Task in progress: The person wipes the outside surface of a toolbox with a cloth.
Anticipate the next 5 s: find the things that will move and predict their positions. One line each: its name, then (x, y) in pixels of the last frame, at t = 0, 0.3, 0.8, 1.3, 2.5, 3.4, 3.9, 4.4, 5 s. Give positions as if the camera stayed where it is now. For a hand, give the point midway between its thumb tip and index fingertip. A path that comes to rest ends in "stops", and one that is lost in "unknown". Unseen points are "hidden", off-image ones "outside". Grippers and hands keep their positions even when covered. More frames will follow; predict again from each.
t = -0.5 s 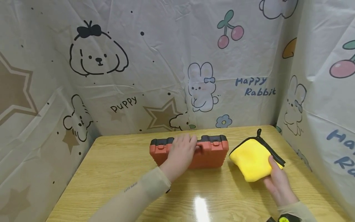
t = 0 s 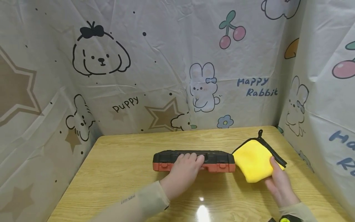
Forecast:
black and red plastic toolbox: (194, 160) (194, 160) (195, 167) (196, 167) stops
yellow cloth with black trim: (257, 159) (256, 159) (256, 160) (256, 160) (257, 160) (257, 160) (260, 157) (239, 143) (216, 128)
left hand: (196, 164) (196, 172) (199, 188) (200, 189) (190, 165) (165, 150) stops

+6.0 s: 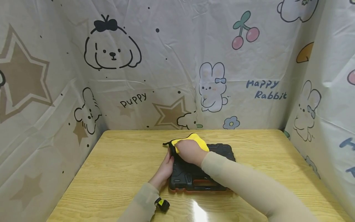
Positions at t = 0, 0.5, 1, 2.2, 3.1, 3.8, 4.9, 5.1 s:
yellow cloth with black trim: (189, 145) (188, 149) (190, 157) (194, 176) (195, 161) (197, 147) (201, 145) (201, 145)
right hand: (175, 149) (173, 154) (175, 162) (178, 189) (182, 170) (183, 154) (186, 147) (186, 148)

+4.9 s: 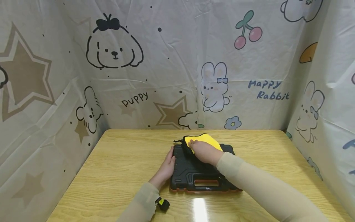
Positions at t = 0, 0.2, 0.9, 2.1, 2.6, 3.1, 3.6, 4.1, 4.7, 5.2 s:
yellow cloth with black trim: (202, 145) (203, 145) (207, 157) (213, 171) (212, 163) (212, 153) (213, 147) (215, 145) (217, 147) (219, 156)
right hand: (187, 147) (187, 148) (193, 165) (198, 181) (198, 172) (198, 159) (199, 152) (201, 148) (202, 150) (204, 161)

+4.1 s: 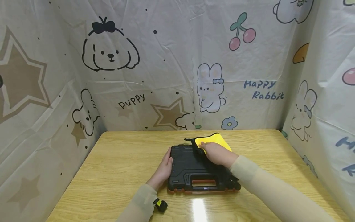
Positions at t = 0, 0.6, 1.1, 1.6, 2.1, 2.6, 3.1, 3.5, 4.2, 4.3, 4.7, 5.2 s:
yellow cloth with black trim: (212, 145) (214, 147) (216, 155) (220, 168) (223, 176) (223, 173) (221, 158) (223, 149) (225, 144) (225, 144) (226, 147) (231, 155)
right hand: (198, 148) (199, 150) (201, 161) (205, 176) (208, 184) (208, 181) (210, 165) (211, 153) (214, 145) (214, 145) (214, 148) (217, 159)

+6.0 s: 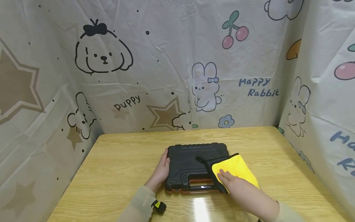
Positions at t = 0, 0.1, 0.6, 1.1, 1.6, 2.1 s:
yellow cloth with black trim: (233, 173) (233, 174) (235, 178) (244, 171) (263, 148) hidden
right hand: (220, 179) (220, 181) (222, 185) (235, 160) (257, 135) unknown

